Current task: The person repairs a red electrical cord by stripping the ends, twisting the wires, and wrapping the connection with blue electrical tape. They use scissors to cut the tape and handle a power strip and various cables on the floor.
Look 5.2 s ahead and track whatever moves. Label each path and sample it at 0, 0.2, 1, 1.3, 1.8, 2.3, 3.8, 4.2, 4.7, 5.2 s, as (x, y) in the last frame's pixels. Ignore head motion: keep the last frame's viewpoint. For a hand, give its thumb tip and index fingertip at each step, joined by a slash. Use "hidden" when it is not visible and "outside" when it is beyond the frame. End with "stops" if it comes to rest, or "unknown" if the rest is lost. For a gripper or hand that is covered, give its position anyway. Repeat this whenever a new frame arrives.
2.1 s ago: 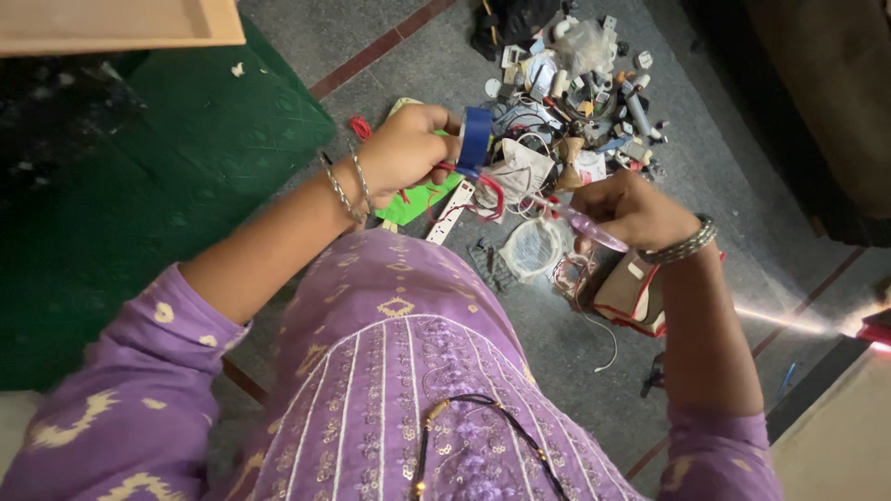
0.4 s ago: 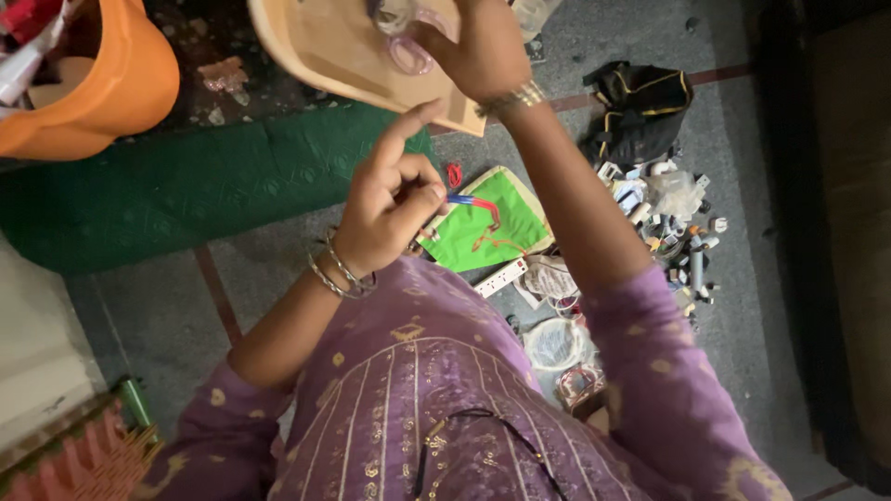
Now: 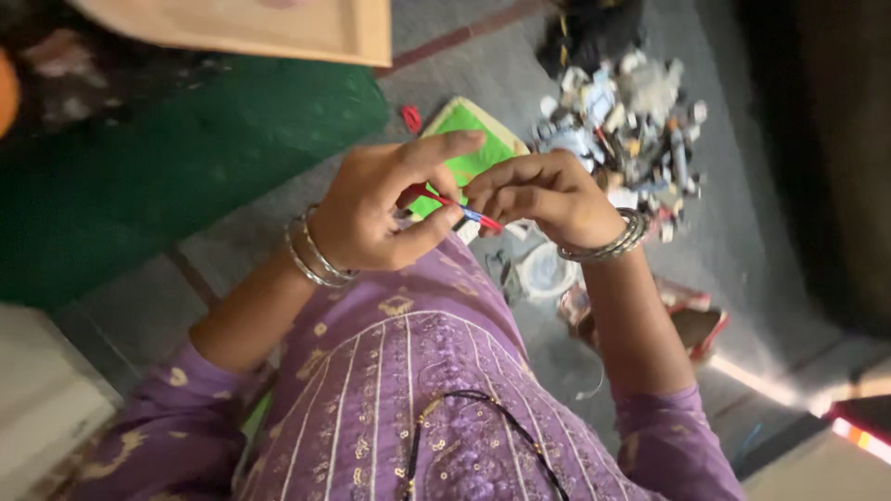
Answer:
red electrical cord with white plug: (466, 213) (518, 244) (621, 313) (634, 303) (656, 306) (641, 257) (682, 193) (608, 193) (645, 221) (593, 202)
left hand: (454, 204)/(472, 130) (512, 247)/(555, 201) (613, 318)/(620, 308) (633, 308)/(639, 304) (650, 312)/(658, 301) (635, 255)/(627, 249) (618, 137)/(599, 141) (658, 114)/(650, 131) (490, 25)/(488, 37) (463, 64)/(446, 67)
right hand: (500, 196)/(474, 193) (539, 258)/(526, 239) (622, 319)/(631, 317) (636, 305)/(654, 308) (651, 305)/(662, 299) (643, 267)/(649, 268) (737, 317)/(721, 299) (599, 283)/(591, 281) (675, 320)/(667, 328) (702, 332)/(695, 341)

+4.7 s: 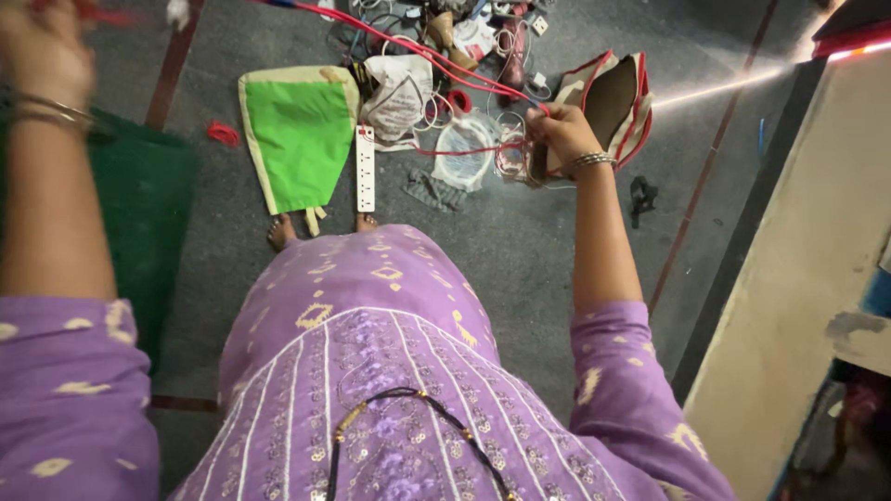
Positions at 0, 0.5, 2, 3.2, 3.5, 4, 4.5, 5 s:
red electrical cord with white plug: (411, 50) (351, 77) (358, 108) (253, 123) (212, 127) (235, 157) (224, 166) (224, 154)
left hand: (63, 6)/(85, 17) (98, 66)/(95, 82) (295, 179)/(298, 180) (202, 163)/(218, 140) (176, 174)/(168, 154) (214, 165)/(221, 164) (217, 157)/(242, 172) (209, 157)/(225, 150)
right hand: (533, 113)/(533, 125) (566, 101)/(568, 114) (460, 39)/(458, 46) (301, 113)/(297, 122) (282, 106)/(269, 93) (244, 131)/(266, 157) (234, 165)/(218, 155) (226, 139)/(216, 123)

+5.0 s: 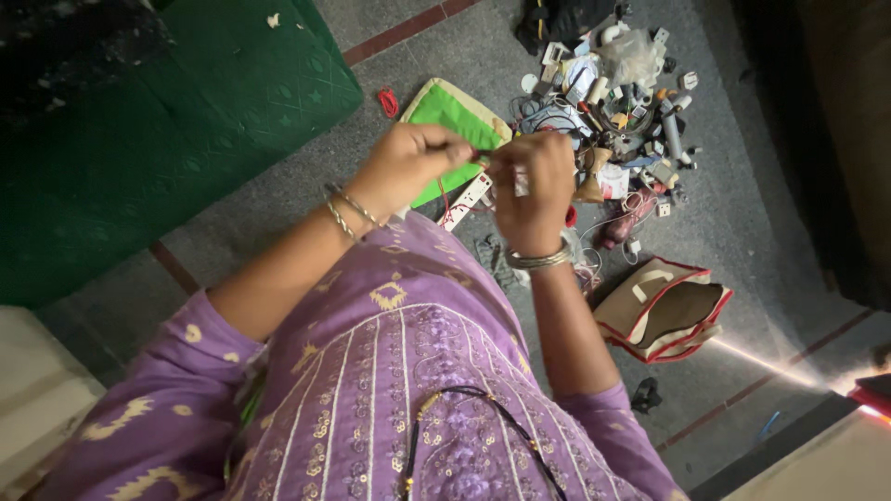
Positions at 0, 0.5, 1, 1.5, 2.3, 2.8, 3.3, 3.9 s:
red electrical cord with white plug: (480, 156) (479, 134) (486, 152) (481, 147) (489, 183) (479, 176) (491, 150) (515, 160)
left hand: (463, 148)/(472, 150) (439, 125)/(456, 167) (417, 169)/(442, 152) (420, 179)/(436, 146) (471, 186)/(470, 167) (469, 182)/(470, 169) (463, 131)/(464, 147) (498, 158)/(496, 145)
right hand: (500, 152)/(510, 140) (528, 137)/(524, 137) (552, 149)/(546, 173) (538, 162)/(523, 177) (491, 201)/(507, 179) (490, 185)/(503, 177) (491, 173)/(490, 174) (522, 172)/(527, 162)

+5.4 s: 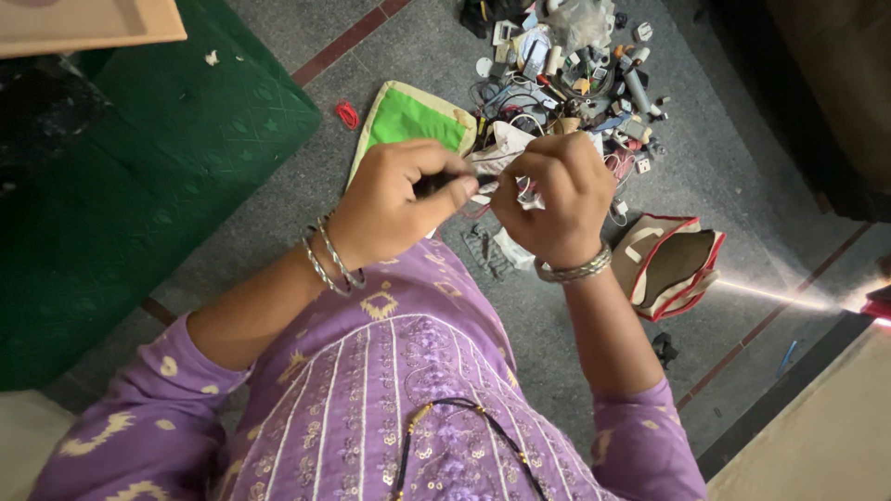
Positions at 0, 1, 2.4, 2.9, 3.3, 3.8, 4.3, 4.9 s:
red electrical cord with white plug: (486, 181) (470, 172) (486, 189) (435, 137) (449, 149) (516, 195) (520, 231) (496, 236)
left hand: (469, 187)/(464, 179) (461, 165)/(460, 181) (453, 171)/(434, 193) (411, 142)/(430, 151) (423, 154)/(440, 163) (480, 197)/(511, 201) (500, 226)/(525, 205) (484, 235)/(500, 228)
right hand: (506, 171)/(516, 166) (485, 184)/(490, 182) (481, 199)/(490, 199) (533, 193)/(530, 184) (583, 249)/(572, 245) (602, 308)/(614, 294) (605, 302)/(618, 288) (511, 244)/(513, 238)

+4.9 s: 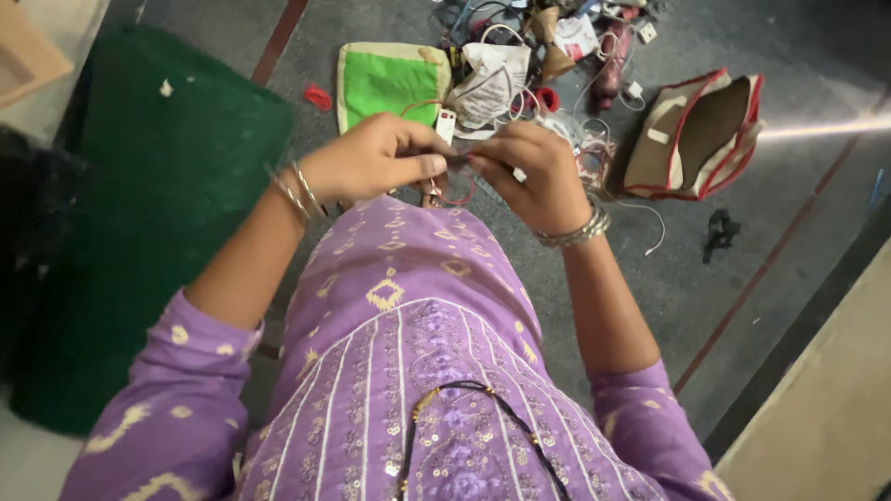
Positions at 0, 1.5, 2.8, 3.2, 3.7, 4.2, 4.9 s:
red electrical cord with white plug: (459, 160) (437, 148) (395, 47) (416, 66) (435, 93) (410, 115) (395, 118)
left hand: (444, 164)/(461, 150) (422, 166)/(424, 150) (363, 42)/(383, 77) (372, 37)/(414, 88) (398, 107)/(431, 109) (399, 124)/(406, 42) (385, 118)/(389, 56)
right hand: (478, 164)/(479, 156) (455, 157)/(457, 152) (561, 137)/(573, 137) (598, 166)/(608, 172) (585, 174)/(574, 153) (431, 121)/(422, 97) (403, 134)/(398, 118)

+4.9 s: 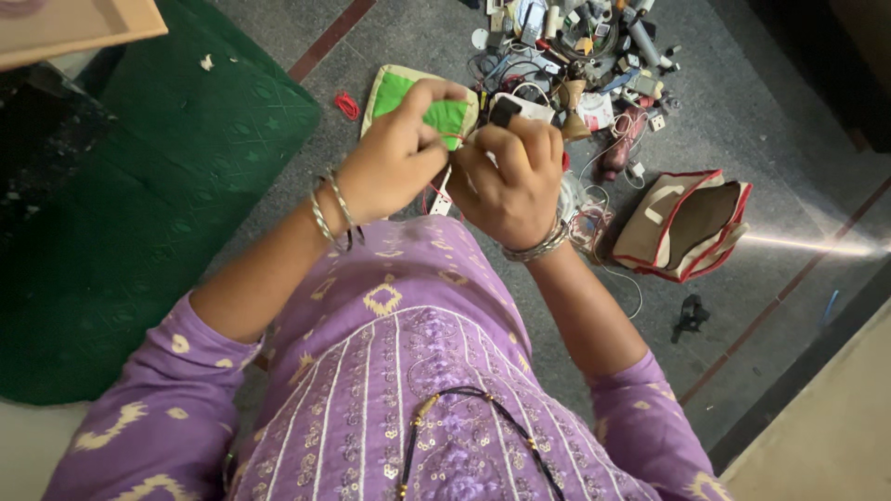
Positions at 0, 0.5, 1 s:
red electrical cord with white plug: (452, 150) (464, 144) (468, 118)
left hand: (441, 148)/(460, 95) (448, 159)/(453, 134) (454, 105)/(444, 107)
right hand: (456, 166)/(460, 152) (479, 153)/(482, 150) (471, 140)/(470, 133)

